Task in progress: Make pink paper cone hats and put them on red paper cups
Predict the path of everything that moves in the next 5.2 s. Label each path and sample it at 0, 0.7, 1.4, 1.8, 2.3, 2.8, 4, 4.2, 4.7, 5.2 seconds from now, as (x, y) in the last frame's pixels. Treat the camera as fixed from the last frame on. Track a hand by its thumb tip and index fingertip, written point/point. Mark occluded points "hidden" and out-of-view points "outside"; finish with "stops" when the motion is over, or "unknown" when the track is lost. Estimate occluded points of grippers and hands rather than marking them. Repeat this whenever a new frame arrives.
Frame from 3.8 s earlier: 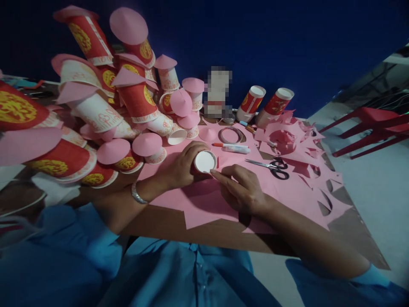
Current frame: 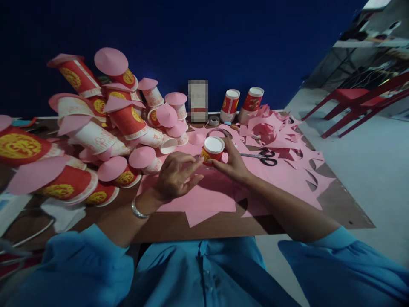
short red paper cup: (213, 151) (203, 162) (204, 162) (203, 163) (204, 162) (199, 166) (196, 170) stops
left hand: (199, 175)/(205, 158) (186, 160)/(196, 151) (191, 169)/(205, 164) (191, 169)/(199, 168) (183, 156)/(190, 150) (188, 156)/(190, 150) (188, 162)/(189, 150) (187, 162)/(189, 149) (187, 150)/(188, 146) (186, 147)/(187, 149)
right hand: (207, 161)/(211, 141) (200, 175)/(201, 152) (199, 174)/(201, 153) (199, 174)/(202, 153) (202, 173)/(203, 151) (203, 180)/(196, 152) (194, 141)/(189, 128) (193, 139)/(189, 129) (197, 139)/(189, 124) (193, 149)/(181, 137)

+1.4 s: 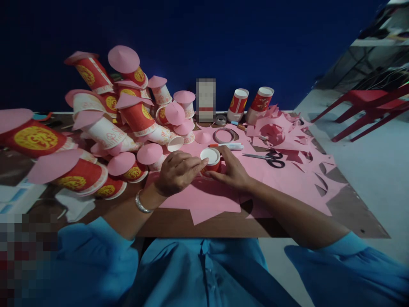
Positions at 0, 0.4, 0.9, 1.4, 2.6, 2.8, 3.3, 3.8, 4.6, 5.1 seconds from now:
short red paper cup: (210, 161) (210, 161) (210, 160) (205, 165) (203, 169) stops
pink paper cone hat: (203, 137) (203, 137) (203, 137) (203, 137) (200, 137) (200, 137) (198, 137) (202, 143) (197, 143) (202, 153)
left hand: (197, 167)/(211, 163) (197, 167)/(206, 167) (190, 154)/(197, 148) (194, 155)/(196, 149) (193, 160)/(195, 148) (193, 161)/(195, 148) (194, 148)/(195, 145) (193, 145)/(193, 148) (187, 146)/(183, 152) (192, 152)/(186, 159)
right hand: (205, 173)/(207, 152) (205, 172)/(208, 152) (207, 171)/(209, 149) (208, 178)/(202, 151) (200, 140)/(195, 127) (199, 138)/(196, 127) (203, 138)/(196, 123) (199, 148)/(188, 135) (211, 138)/(215, 146) (213, 151)/(220, 161)

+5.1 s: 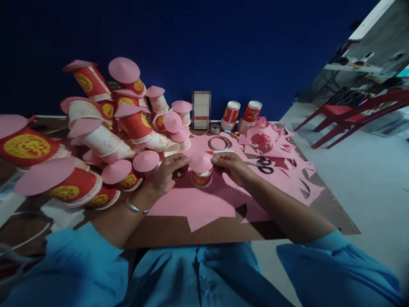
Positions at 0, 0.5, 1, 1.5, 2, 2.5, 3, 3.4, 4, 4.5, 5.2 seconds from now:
pink paper cone hat: (200, 161) (203, 168) stops
left hand: (191, 160)/(184, 167) (196, 163)/(188, 170) (197, 164)/(188, 170) (197, 164)/(188, 170) (198, 165)/(187, 171) (197, 166)/(188, 171) (196, 165)/(187, 170) (198, 164)/(188, 172) (198, 166)/(188, 171) (195, 163)/(191, 155) (202, 175)/(205, 158)
right hand: (210, 159)/(217, 168) (212, 165)/(217, 171) (211, 166)/(215, 171) (211, 168)/(215, 172) (211, 169)/(215, 173) (211, 169)/(215, 173) (211, 169)/(215, 173) (211, 167)/(215, 172) (211, 168)/(216, 173) (217, 157)/(215, 155) (206, 175)/(202, 159)

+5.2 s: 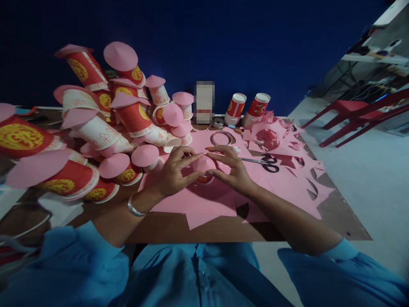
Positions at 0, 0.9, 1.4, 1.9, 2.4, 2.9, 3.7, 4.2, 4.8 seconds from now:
left hand: (202, 172)/(205, 154) (200, 169)/(199, 145) (207, 184)/(202, 148) (209, 186)/(203, 155) (193, 163)/(204, 151) (198, 166)/(204, 153) (196, 155)/(202, 153) (195, 155)/(199, 149) (203, 176)/(209, 150)
right hand: (206, 172)/(203, 155) (209, 171)/(207, 147) (209, 173)/(206, 147) (201, 185)/(200, 152) (202, 182)/(199, 151) (201, 180)/(198, 153) (202, 177)/(198, 152) (205, 177)/(201, 152) (205, 177)/(201, 156)

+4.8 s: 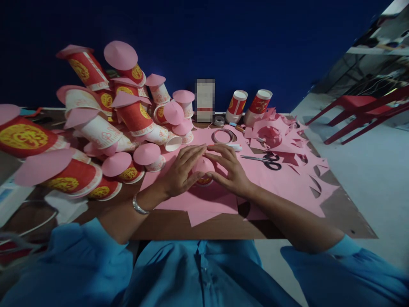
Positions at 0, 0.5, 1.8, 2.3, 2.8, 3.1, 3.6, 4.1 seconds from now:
left hand: (204, 174)/(209, 148) (203, 173)/(209, 147) (205, 175)/(213, 153) (197, 173)/(204, 144) (200, 184)/(203, 142) (179, 151)/(197, 141) (182, 151)/(198, 149) (183, 147)/(200, 148)
right hand: (206, 175)/(201, 154) (207, 174)/(201, 153) (211, 171)/(205, 148) (220, 152)/(214, 149) (218, 148)/(216, 138) (217, 126)/(214, 109) (212, 121)/(207, 106) (219, 136)/(220, 141)

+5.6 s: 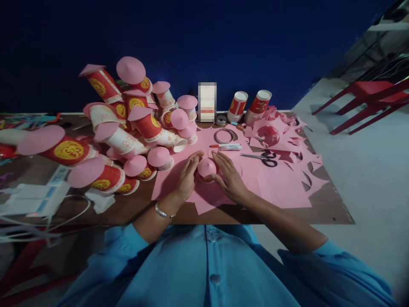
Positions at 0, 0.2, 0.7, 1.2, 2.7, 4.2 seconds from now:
left hand: (196, 158)/(202, 153) (201, 156)/(204, 152) (199, 154)/(203, 150) (205, 169)/(204, 149) (200, 165)/(199, 150) (206, 173)/(201, 150)
right hand: (211, 176)/(209, 153) (210, 174)/(208, 153) (212, 172)/(211, 150) (210, 173)/(219, 147) (211, 174)/(220, 147) (217, 170)/(225, 145)

